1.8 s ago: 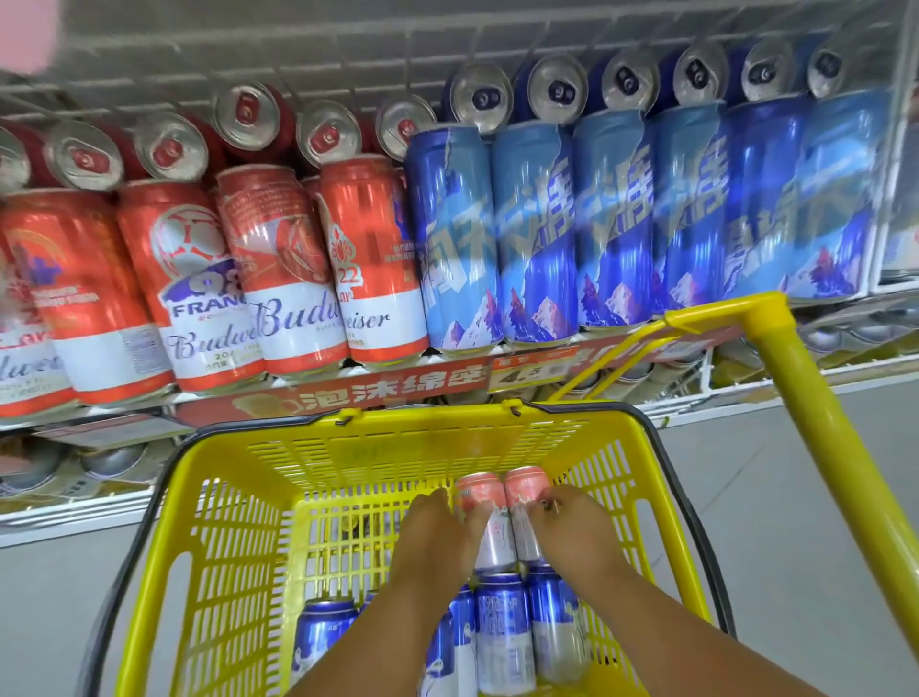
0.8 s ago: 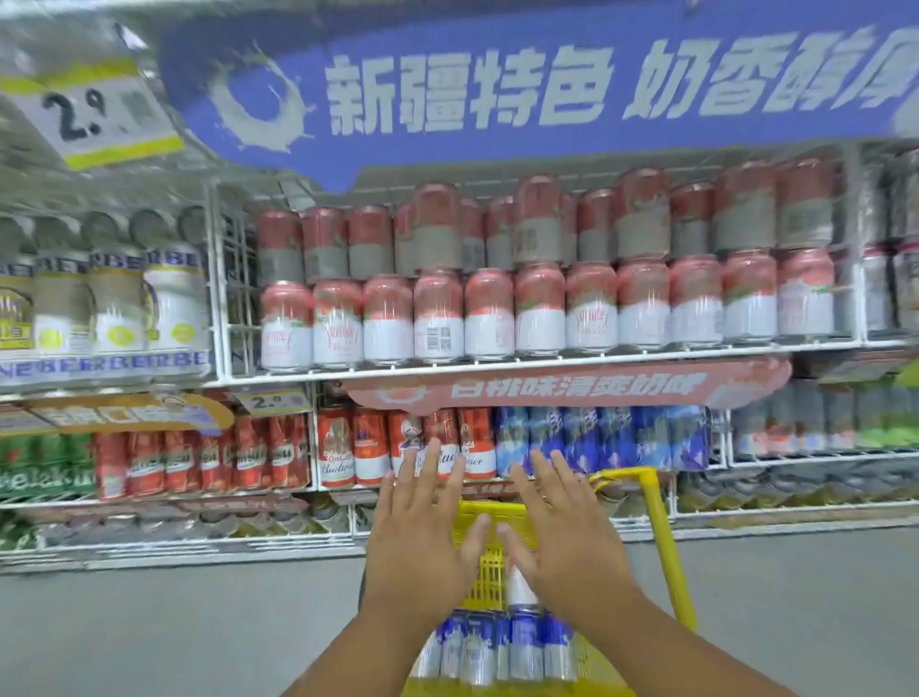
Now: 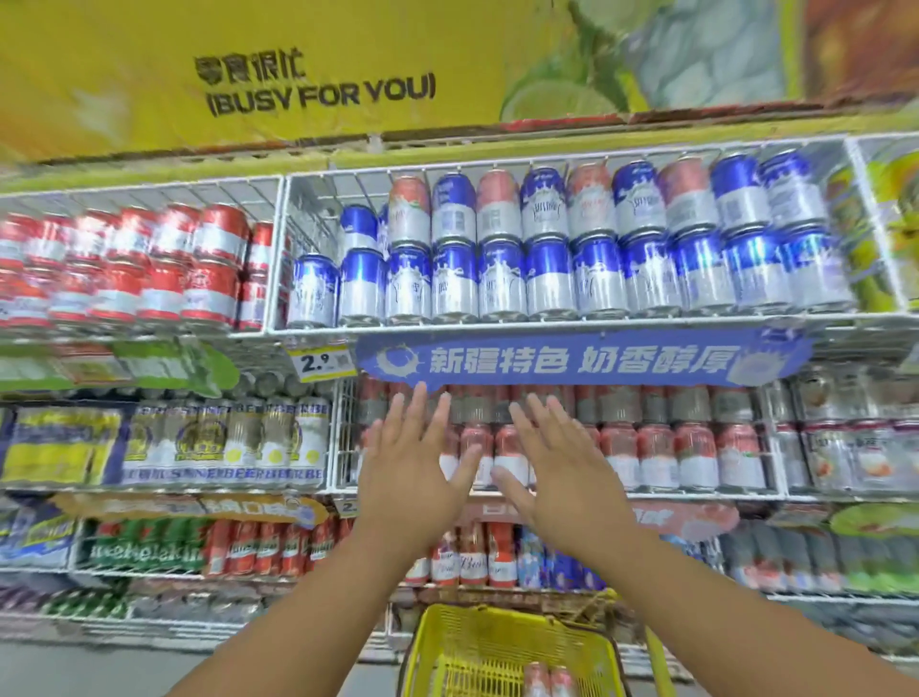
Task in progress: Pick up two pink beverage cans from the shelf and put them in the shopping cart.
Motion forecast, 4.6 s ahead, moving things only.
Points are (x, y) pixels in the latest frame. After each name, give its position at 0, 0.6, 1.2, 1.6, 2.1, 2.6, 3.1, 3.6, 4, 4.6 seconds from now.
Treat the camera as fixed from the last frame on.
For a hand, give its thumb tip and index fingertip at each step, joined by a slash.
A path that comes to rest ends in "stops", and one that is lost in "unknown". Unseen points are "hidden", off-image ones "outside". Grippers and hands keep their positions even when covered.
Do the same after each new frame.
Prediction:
pink and white beverage can: (409, 210) (409, 210) (407, 201) (408, 206) (407, 210) (400, 187) (392, 195) (430, 387) (434, 494) (452, 616)
pink and white beverage can: (498, 205) (498, 205) (488, 199) (489, 209) (488, 205) (496, 176) (486, 210) (517, 407) (494, 508) (502, 619)
left hand: (475, 445)/(441, 390) (453, 288)/(411, 253) (421, 205)/(392, 185) (424, 201)/(397, 202) (429, 193)/(403, 208) (419, 173)/(398, 182) (418, 174)/(400, 184) (453, 364)/(435, 361) (453, 478)/(435, 465) (468, 606)/(461, 600)
right hand: (498, 465)/(519, 403) (488, 309)/(510, 252) (469, 195)/(503, 176) (481, 190)/(505, 190) (475, 184)/(510, 157) (484, 151)/(518, 120) (469, 182)/(510, 160) (501, 382)/(518, 351) (479, 488)/(494, 460) (497, 605)/(501, 591)

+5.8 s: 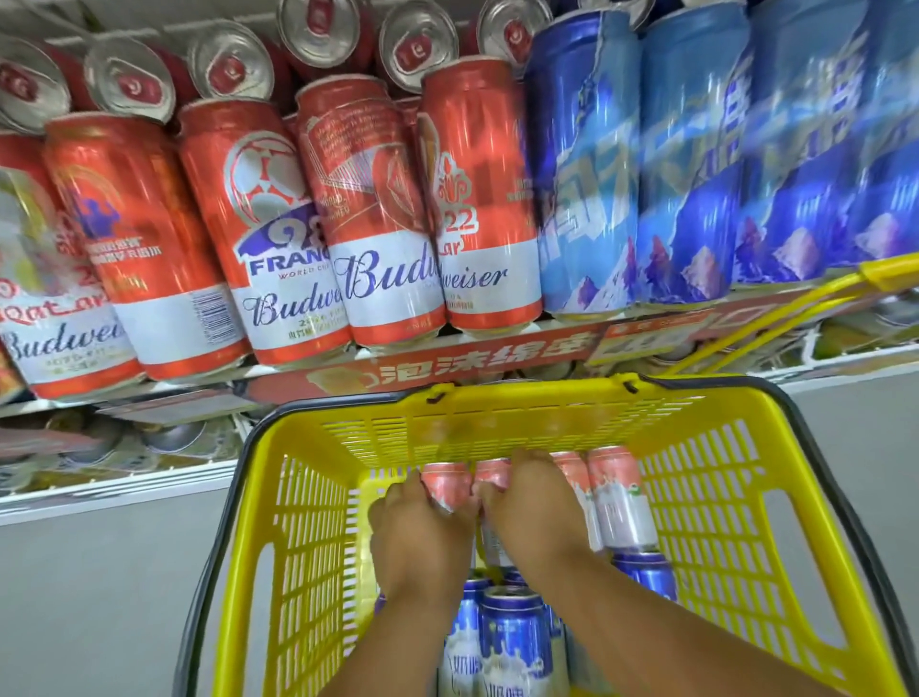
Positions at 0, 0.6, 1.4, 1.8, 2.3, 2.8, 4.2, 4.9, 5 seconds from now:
pink and white beverage can: (448, 503) (455, 513) (459, 537) stops
left hand: (475, 489)/(440, 492) (468, 521)/(452, 506) (450, 598)/(278, 317) unknown
right hand: (489, 474)/(504, 475) (523, 496)/(518, 480) (779, 482)/(723, 266) unknown

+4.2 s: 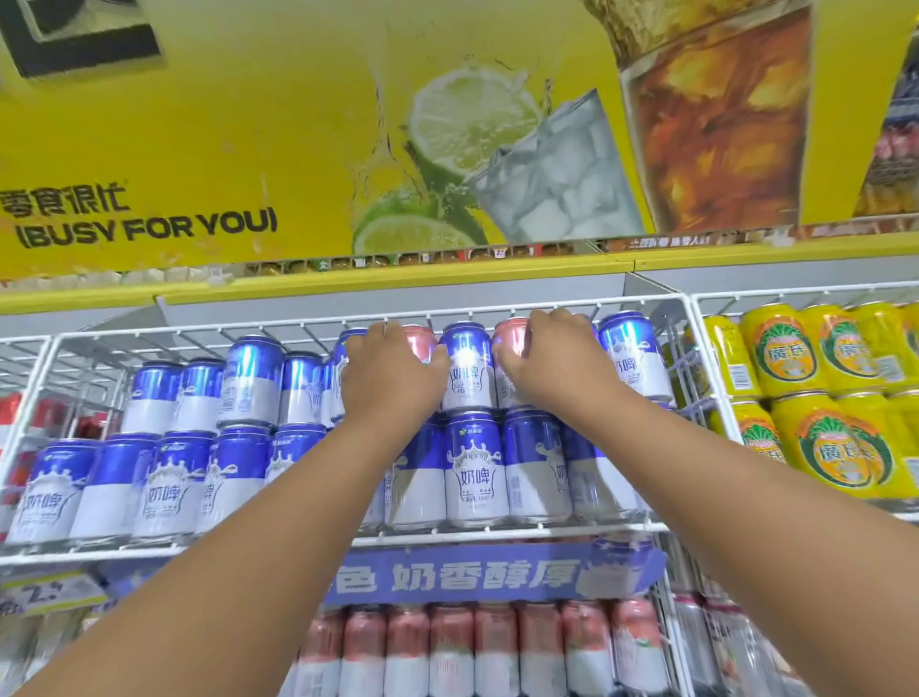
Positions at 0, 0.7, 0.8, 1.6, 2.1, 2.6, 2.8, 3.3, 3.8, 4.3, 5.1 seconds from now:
pink and white beverage can: (419, 359) (419, 364) (418, 364) (410, 345) (331, 408) (288, 660) outside outside outside outside outside
pink and white beverage can: (514, 359) (515, 358) (515, 356) (516, 334) (434, 408) (393, 630) outside outside outside outside outside
left hand: (437, 346)/(395, 338) (436, 345)/(394, 320) (434, 343)/(395, 311) (428, 319)/(380, 286) (352, 380)/(322, 347) (317, 618)/(293, 588) outside/(290, 674) outside outside outside outside
right hand: (500, 343)/(531, 341) (493, 338)/(538, 317) (494, 334)/(543, 297) (496, 313)/(541, 272) (401, 387)/(456, 343) (364, 622)/(417, 539) outside/(416, 637) outside outside outside outside

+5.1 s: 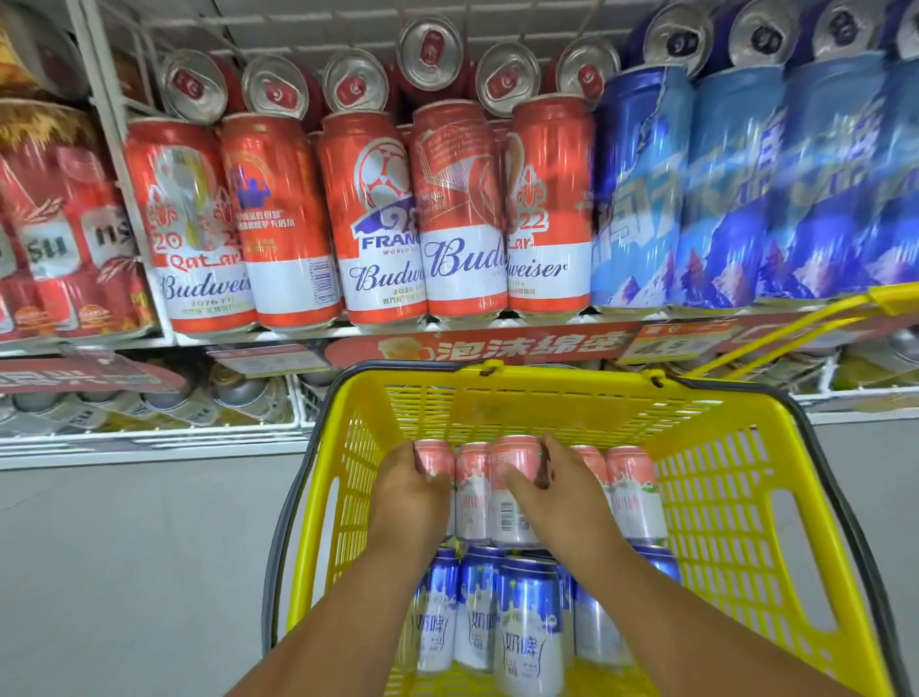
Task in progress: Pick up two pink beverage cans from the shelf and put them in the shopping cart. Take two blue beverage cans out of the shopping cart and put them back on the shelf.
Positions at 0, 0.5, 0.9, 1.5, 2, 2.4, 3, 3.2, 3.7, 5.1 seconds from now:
pink and white beverage can: (434, 486) (441, 503) stops
blue and white beverage can: (530, 627) (530, 627) (530, 627) (530, 628) (552, 625) (618, 631) hidden hidden hidden hidden
left hand: (441, 459)/(448, 460) (461, 547)/(423, 513) (447, 593)/(410, 567) (460, 609)/(430, 596) (455, 610)/(427, 610) (465, 603)/(423, 575) unknown
right hand: (500, 462)/(539, 425) (534, 556)/(572, 489) (536, 615)/(577, 566) (504, 617)/(540, 629) (525, 623)/(557, 627) (583, 623)/(604, 605) unknown

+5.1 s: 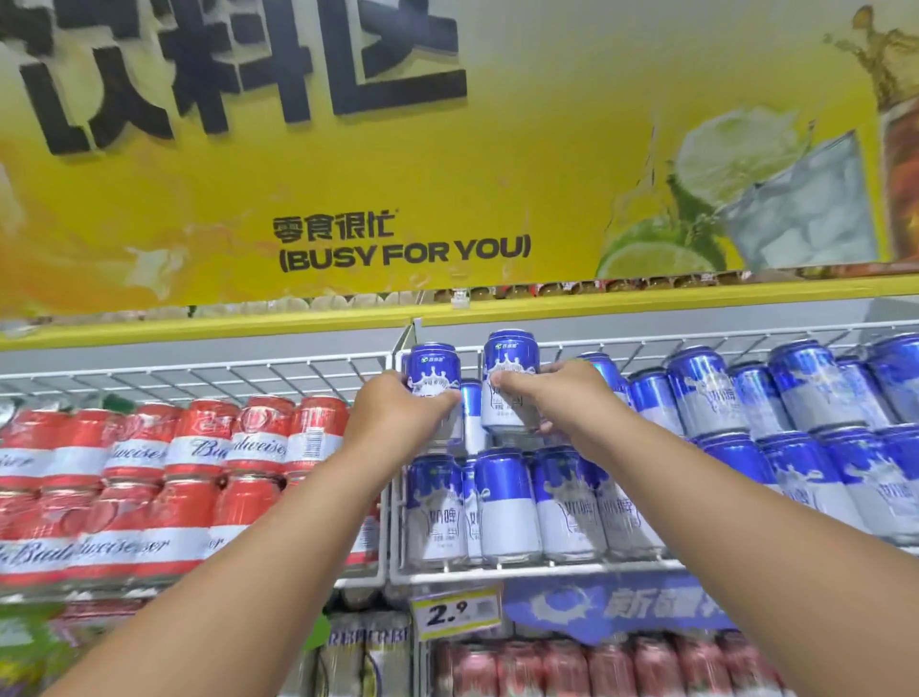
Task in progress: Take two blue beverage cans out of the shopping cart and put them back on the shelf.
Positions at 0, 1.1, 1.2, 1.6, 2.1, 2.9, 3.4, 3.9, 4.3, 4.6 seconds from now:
blue and white beverage can: (511, 381) (493, 402) stops
left hand: (455, 390)/(426, 401) (426, 413)/(408, 403) (428, 414)/(413, 406) (450, 427)/(436, 420) (533, 589)/(507, 530) outside outside outside outside outside
right hand: (494, 376)/(524, 386) (471, 398)/(512, 411) (472, 399)/(517, 410) (510, 409)/(534, 394) (647, 615)/(645, 523) outside outside outside outside outside

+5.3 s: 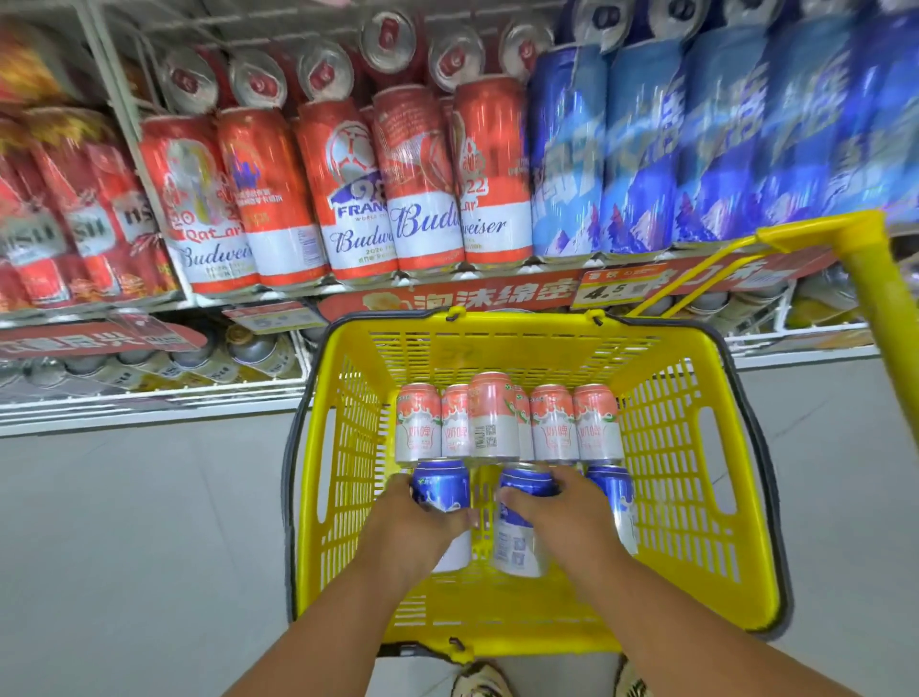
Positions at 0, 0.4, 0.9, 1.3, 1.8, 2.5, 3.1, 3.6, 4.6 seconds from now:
blue and white beverage can: (442, 513) (440, 462) hidden hidden hidden hidden hidden hidden hidden
blue and white beverage can: (524, 520) (597, 475) hidden hidden hidden hidden hidden hidden hidden
left hand: (479, 508)/(439, 490) (481, 463)/(436, 430) unknown
right hand: (504, 491)/(523, 481) (565, 438)/(591, 419) unknown

